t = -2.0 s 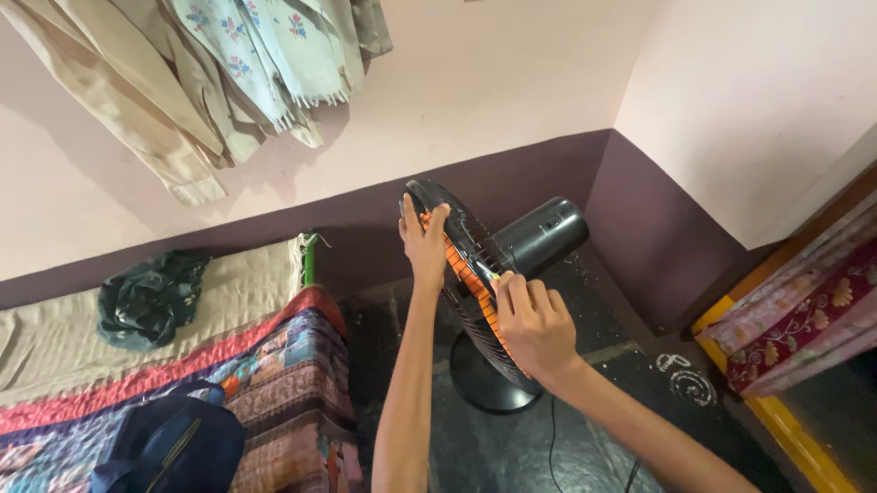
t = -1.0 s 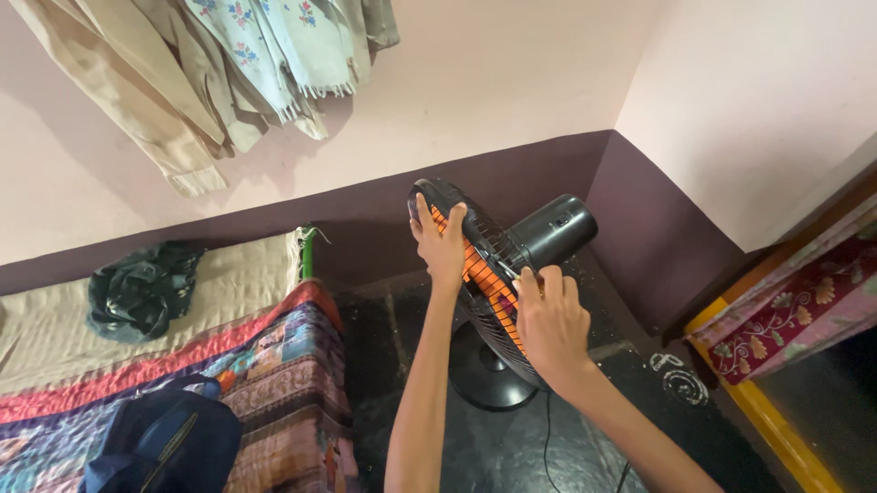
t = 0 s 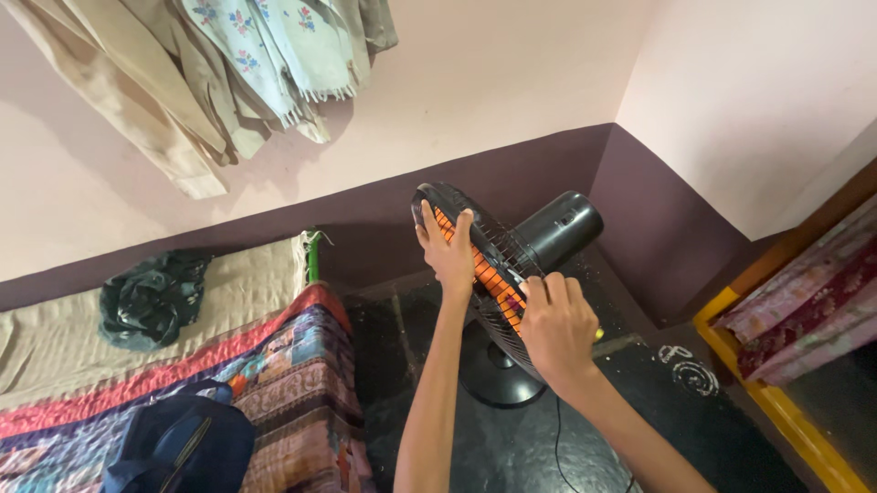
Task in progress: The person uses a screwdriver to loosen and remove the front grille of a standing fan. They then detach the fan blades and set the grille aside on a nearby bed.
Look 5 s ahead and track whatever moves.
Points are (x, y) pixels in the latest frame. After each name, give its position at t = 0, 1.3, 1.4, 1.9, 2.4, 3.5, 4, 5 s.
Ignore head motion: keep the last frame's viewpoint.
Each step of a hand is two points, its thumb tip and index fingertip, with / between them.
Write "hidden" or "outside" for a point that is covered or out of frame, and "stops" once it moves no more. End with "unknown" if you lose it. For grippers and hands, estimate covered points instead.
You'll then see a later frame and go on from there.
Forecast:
yellow-handled screwdriver: (526, 285) (545, 438) (547, 449) (537, 306) (535, 304) (535, 302) (536, 298) (524, 293)
left hand: (469, 212)/(422, 201) (473, 218)/(428, 205) (467, 221)/(426, 210) (466, 223)/(458, 206) (460, 214)/(421, 198) stops
right hand: (525, 286)/(531, 282) (556, 454)/(540, 444) (559, 437)/(535, 416) (530, 315)/(528, 296) (533, 311)/(529, 293) (531, 310)/(530, 287) (532, 304)/(529, 286) (536, 295)/(523, 306)

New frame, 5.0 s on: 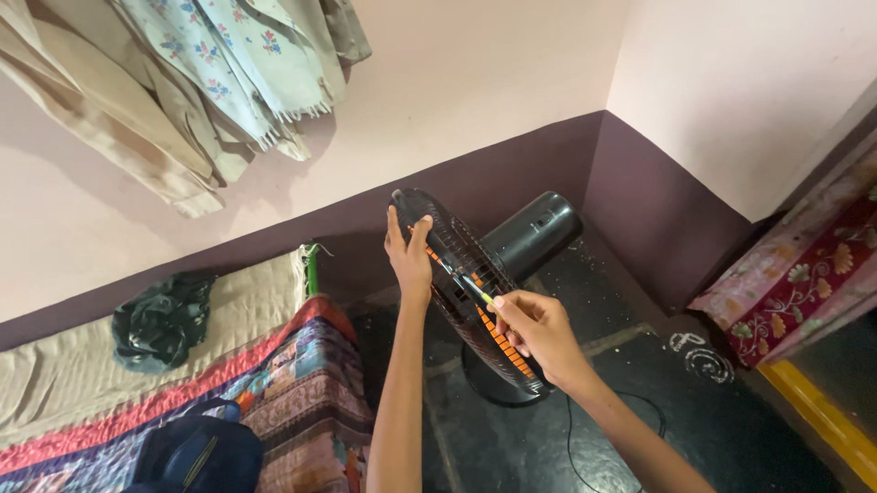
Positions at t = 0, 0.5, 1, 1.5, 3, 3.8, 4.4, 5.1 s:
left hand: (427, 223)/(395, 208) (428, 221)/(392, 206) (426, 222)/(392, 208) (425, 219)/(389, 207) (438, 224)/(431, 206) (430, 224)/(395, 212) (428, 218)/(388, 221) (426, 217)/(395, 223)
right hand: (500, 303)/(490, 313) (493, 303)/(490, 301) (481, 307)/(492, 286) (478, 303)/(483, 293) (482, 304)/(492, 298) (489, 306)/(479, 294) stops

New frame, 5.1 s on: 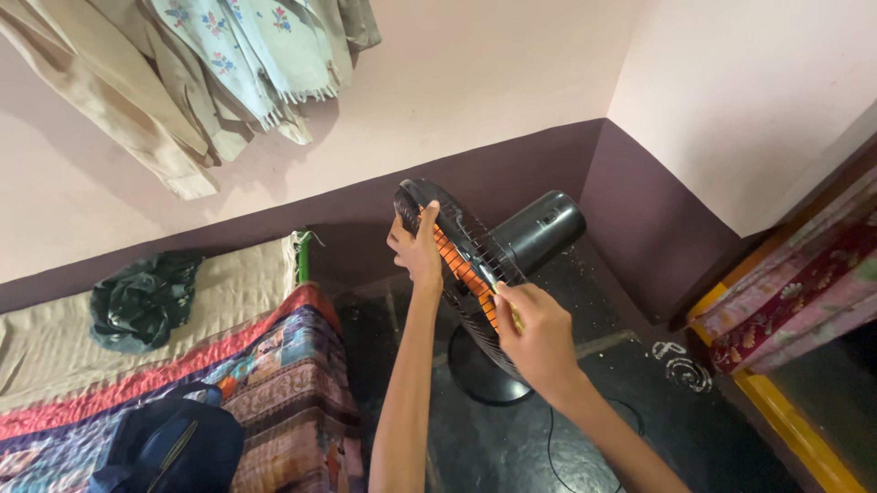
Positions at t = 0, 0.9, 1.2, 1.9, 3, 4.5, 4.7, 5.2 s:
right hand: (498, 300)/(498, 285) (504, 295)/(500, 281) (496, 300)/(498, 283) (505, 299)/(502, 291) (511, 296)/(501, 298) (502, 295)/(518, 305) (502, 295)/(514, 300) (510, 295)/(514, 310)

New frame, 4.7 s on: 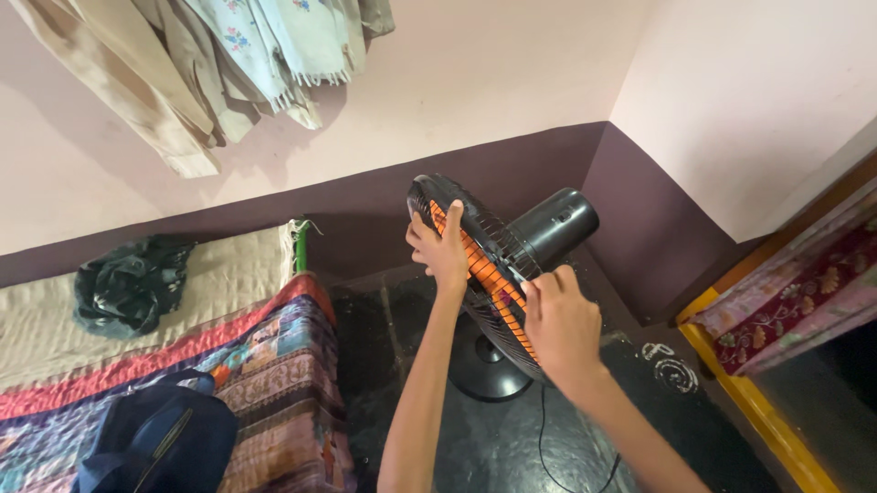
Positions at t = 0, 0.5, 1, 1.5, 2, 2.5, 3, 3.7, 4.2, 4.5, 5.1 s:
yellow-handled screwdriver: (526, 283) (527, 284) (529, 285) (533, 283) (532, 286) (531, 297) (545, 330) (566, 316) (569, 318) (572, 319) (558, 312)
left hand: (460, 205)/(416, 214) (461, 209)/(417, 215) (461, 209)/(420, 218) (461, 211)/(419, 220) (473, 226)/(432, 213) (565, 355)/(573, 351) (580, 357)/(584, 340) (600, 343)/(611, 351) (603, 340)/(615, 354) (606, 342)/(621, 358) (584, 340)/(605, 353)
right hand: (525, 286)/(537, 291) (532, 286)/(535, 301) (535, 289)/(526, 292) (534, 286)/(537, 294) (535, 290)/(537, 293) (532, 298)/(536, 291) (544, 325)/(539, 301) (586, 324)/(582, 323) (587, 323)/(582, 323) (591, 326)/(587, 322) (568, 321)/(571, 335)

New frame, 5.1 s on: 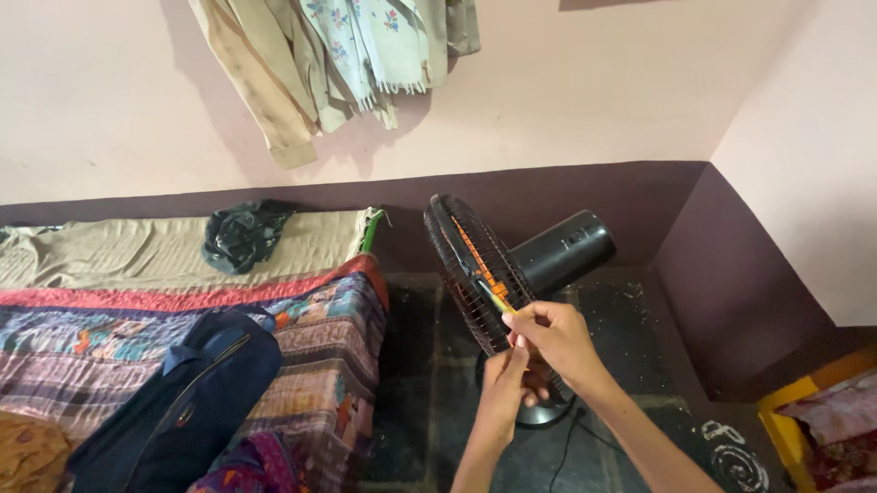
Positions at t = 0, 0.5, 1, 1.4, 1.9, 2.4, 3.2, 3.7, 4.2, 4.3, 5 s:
yellow-handled screwdriver: (506, 310) (516, 317) (519, 330) (521, 332) (517, 332) (507, 328) (500, 316) (499, 319) (498, 322) (493, 326) (491, 327)
left hand: (521, 339)/(542, 359) (536, 354)/(547, 353) (546, 363)/(551, 362) (549, 363)/(559, 352) (540, 361)/(544, 362) (537, 369)/(529, 368) (527, 356)/(528, 362) (529, 360)/(522, 370) (518, 352)/(523, 365) (522, 359)/(516, 376) (520, 360)/(509, 375)
right hand: (510, 319)/(515, 335) (523, 306)/(521, 321) (514, 334)/(520, 327) (519, 330)/(517, 337) (516, 322)/(519, 332) (502, 336)/(510, 334) (496, 323)/(515, 323) (502, 325)/(504, 329) (496, 321)/(495, 338) (488, 326)/(497, 334) (479, 330)/(494, 337)

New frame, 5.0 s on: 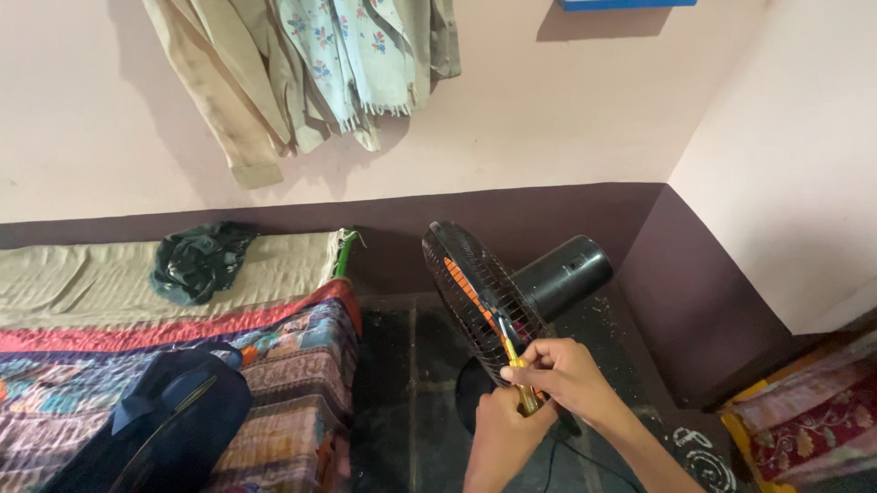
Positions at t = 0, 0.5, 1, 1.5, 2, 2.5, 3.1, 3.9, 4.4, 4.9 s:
yellow-handled screwdriver: (518, 367) (526, 360) (524, 358) (531, 356) (533, 352) (557, 344) (524, 348) (539, 345) (518, 416) (442, 378)
black front fan grille: (471, 318) (471, 318) (471, 318) (471, 318) (482, 327) (487, 329) (491, 329) (479, 361) (449, 389) (390, 352)
left hand: (554, 403)/(540, 419) (544, 396)/(541, 407) (549, 404)/(550, 411) (555, 404)/(549, 410) (500, 343)/(453, 318) (492, 320)/(457, 305) (491, 327)/(457, 313) (470, 350)/(438, 347) (433, 380)/(402, 393) (371, 355)/(332, 361)
right hand: (507, 372)/(521, 377) (526, 362)/(530, 367) (520, 371)/(534, 369) (523, 370)/(542, 364) (527, 361)/(539, 362) (562, 358)/(555, 363) (519, 355)/(532, 339) (525, 344)/(539, 335) (500, 401)/(511, 394) (423, 389)/(441, 374)

